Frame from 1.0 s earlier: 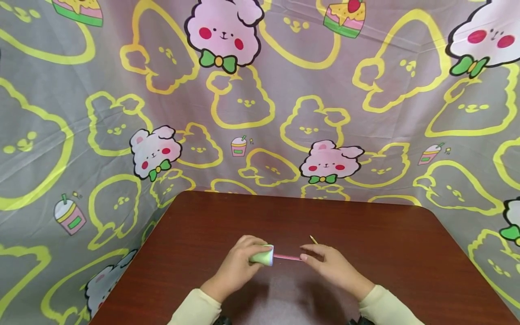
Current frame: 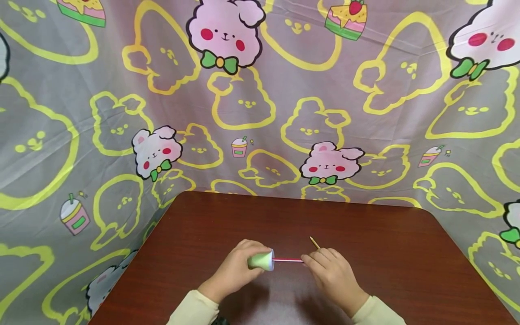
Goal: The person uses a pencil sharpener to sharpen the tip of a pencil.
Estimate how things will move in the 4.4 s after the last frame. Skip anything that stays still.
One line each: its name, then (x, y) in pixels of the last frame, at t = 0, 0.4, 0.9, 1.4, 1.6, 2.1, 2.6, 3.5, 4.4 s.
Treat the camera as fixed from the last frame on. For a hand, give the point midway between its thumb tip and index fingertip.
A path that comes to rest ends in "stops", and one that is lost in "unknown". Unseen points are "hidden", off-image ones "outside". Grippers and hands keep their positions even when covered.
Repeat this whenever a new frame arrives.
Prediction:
right hand: (304, 261) (298, 273) (298, 252) (304, 258) (304, 260) (299, 269) (298, 258) stops

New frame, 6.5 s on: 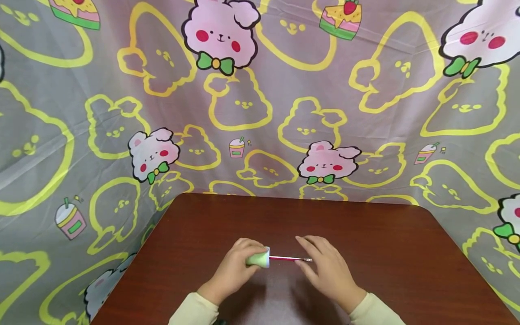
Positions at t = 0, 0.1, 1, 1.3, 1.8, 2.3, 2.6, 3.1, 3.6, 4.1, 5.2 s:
right hand: (294, 250) (296, 252) (300, 260) (298, 272) (296, 250) (299, 253) (301, 256) (298, 260) (297, 263) (300, 247) (300, 261)

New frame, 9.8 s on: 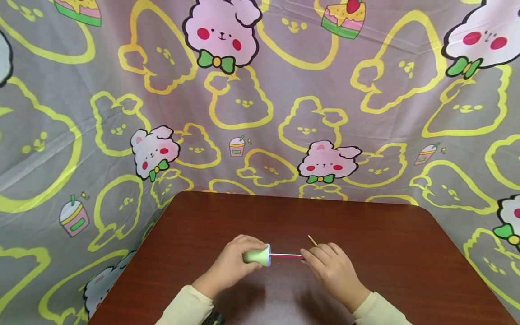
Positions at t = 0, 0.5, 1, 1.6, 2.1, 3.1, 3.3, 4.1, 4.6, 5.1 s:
pink patterned pencil: (287, 255) (288, 261) (288, 257) (288, 258) (292, 267) (289, 260) (290, 262) (289, 262) (291, 262) (295, 255)
right hand: (302, 257) (299, 268) (298, 256) (302, 259) (303, 273) (301, 261) (301, 264) (300, 264) (301, 264) (311, 261)

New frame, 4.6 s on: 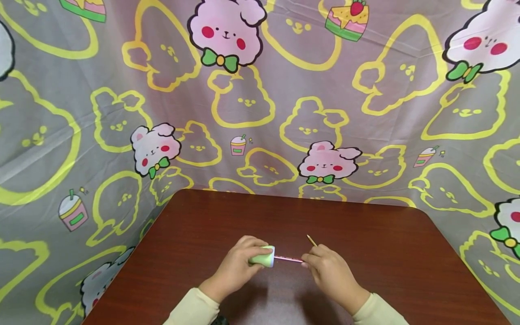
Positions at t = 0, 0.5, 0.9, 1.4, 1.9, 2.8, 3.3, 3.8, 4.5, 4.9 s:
green pencil sharpener with pale blue cap: (262, 257) (251, 248) (251, 245) (251, 244) (253, 245) (252, 244) (253, 245) stops
pink patterned pencil: (291, 260) (295, 254) (299, 251) (301, 249) (303, 245) (305, 244) (305, 246) (301, 249) stops
left hand: (269, 260) (257, 251) stops
right hand: (301, 262) (310, 260) (313, 258) (315, 257) (314, 258) (314, 258) (313, 261) (312, 263) (309, 265) (310, 267)

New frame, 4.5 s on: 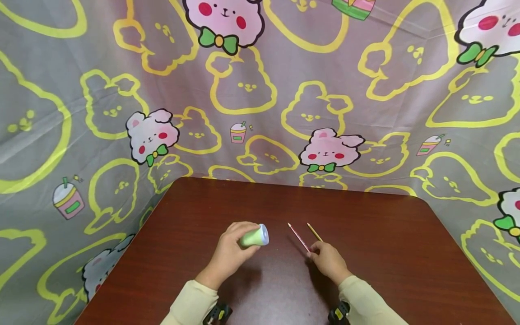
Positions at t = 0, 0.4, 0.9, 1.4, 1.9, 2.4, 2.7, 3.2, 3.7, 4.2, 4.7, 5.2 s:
green pencil sharpener with pale blue cap: (255, 237) (255, 238) (255, 236) (258, 235) (259, 234) (261, 233) (261, 233) (264, 232) (268, 229) (271, 227) stops
left hand: (259, 238) (259, 239) (259, 238) (260, 236) (263, 235) (263, 233) (263, 234) (265, 233) (269, 229) (273, 228) stops

